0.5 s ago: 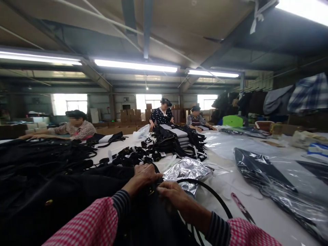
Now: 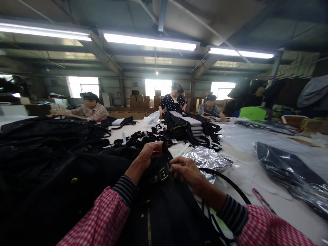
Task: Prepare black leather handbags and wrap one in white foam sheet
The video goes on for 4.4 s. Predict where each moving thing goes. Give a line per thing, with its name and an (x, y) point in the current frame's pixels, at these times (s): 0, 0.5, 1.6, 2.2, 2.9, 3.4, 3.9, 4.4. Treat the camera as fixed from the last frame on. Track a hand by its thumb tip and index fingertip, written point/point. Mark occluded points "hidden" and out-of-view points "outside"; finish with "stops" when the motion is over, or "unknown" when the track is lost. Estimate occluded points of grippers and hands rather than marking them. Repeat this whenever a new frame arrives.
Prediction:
black leather handbag with gold zipper and buckles: (143, 208) (139, 217) (140, 219) (155, 233) (126, 211) outside outside outside
left hand: (164, 141)/(162, 148) (163, 139)/(160, 146) (157, 140)/(154, 141) (196, 196)/(194, 182) (193, 224)/(193, 206) outside/(213, 226) outside outside/(197, 241)
right hand: (171, 166)/(170, 165) (160, 154)/(160, 152) (185, 176)/(185, 177) (193, 202)/(190, 209) (192, 211)/(200, 213) (200, 213)/(194, 212) (231, 243)/(224, 244) outside/(205, 244)

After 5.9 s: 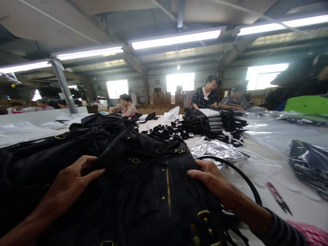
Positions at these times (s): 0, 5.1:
right hand: (188, 174)/(187, 173) (187, 128)/(204, 139)

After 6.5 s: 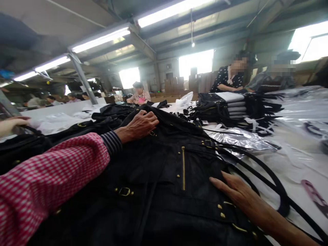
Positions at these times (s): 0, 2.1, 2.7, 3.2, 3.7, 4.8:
black leather handbag with gold buckles and beige lining: (154, 188) (154, 175) (165, 165) (172, 161) (174, 161) (172, 167)
left hand: (156, 128)/(157, 126) (170, 129)/(173, 129) (208, 130)/(205, 126) (205, 113)/(203, 117) (200, 106)/(198, 113) (200, 107)/(200, 112)
right hand: (217, 193)/(210, 182) (211, 154)/(214, 154) (210, 166)/(201, 158) (209, 149)/(209, 150) (202, 118)/(202, 118) (234, 166)/(234, 169)

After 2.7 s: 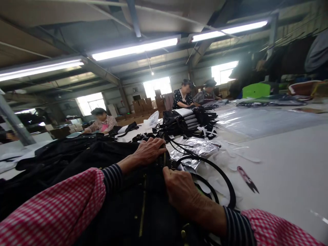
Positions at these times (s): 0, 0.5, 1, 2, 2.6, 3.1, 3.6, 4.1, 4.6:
black leather handbag with gold buckles and beige lining: (126, 205) (138, 195) (143, 192) (141, 202) (140, 203) (141, 209) (138, 208) (119, 228) (117, 236)
left hand: (166, 148)/(165, 144) (164, 131)/(164, 135) (158, 126)/(159, 133) (158, 127)/(159, 132) (157, 130)/(156, 135) (161, 132)/(160, 138) (158, 130)/(154, 129) (182, 184)/(180, 185) (178, 194)/(180, 185)
right hand: (173, 185)/(165, 179) (168, 167)/(170, 168) (162, 136)/(162, 136) (186, 178)/(189, 181) (162, 135)/(164, 137) (173, 144)/(173, 147) (180, 153)/(178, 153) (183, 209)/(176, 200) (186, 202)/(183, 197)

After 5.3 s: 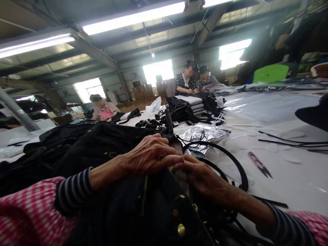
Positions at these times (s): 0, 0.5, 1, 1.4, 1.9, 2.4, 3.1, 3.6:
black leather handbag with gold buckles and beige lining: (128, 202) (135, 204) (126, 213) (113, 212) (126, 209) (133, 186) (137, 170) (145, 169)
left hand: (182, 160)/(164, 166) (200, 169)/(178, 167) (205, 198)/(187, 202) (136, 173)/(125, 179) (162, 176)/(161, 155) (158, 155)/(158, 158) (158, 151)/(159, 155) (173, 163)/(170, 169)
right hand: (190, 178)/(175, 174) (199, 186)/(202, 198) (173, 162)/(173, 164) (176, 170)/(171, 166) (173, 163)/(170, 157) (166, 155)/(167, 154) (165, 153)/(164, 150) (178, 166)/(180, 168)

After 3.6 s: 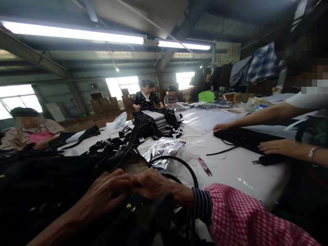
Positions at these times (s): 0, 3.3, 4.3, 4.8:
black leather handbag with gold buckles and beige lining: (92, 212) (73, 223) hidden hidden
left hand: (131, 190)/(129, 199) (126, 207)/(126, 217) unknown
right hand: (138, 192)/(139, 194) (186, 159)/(190, 164) (122, 155)/(121, 155) (147, 142)/(146, 144)

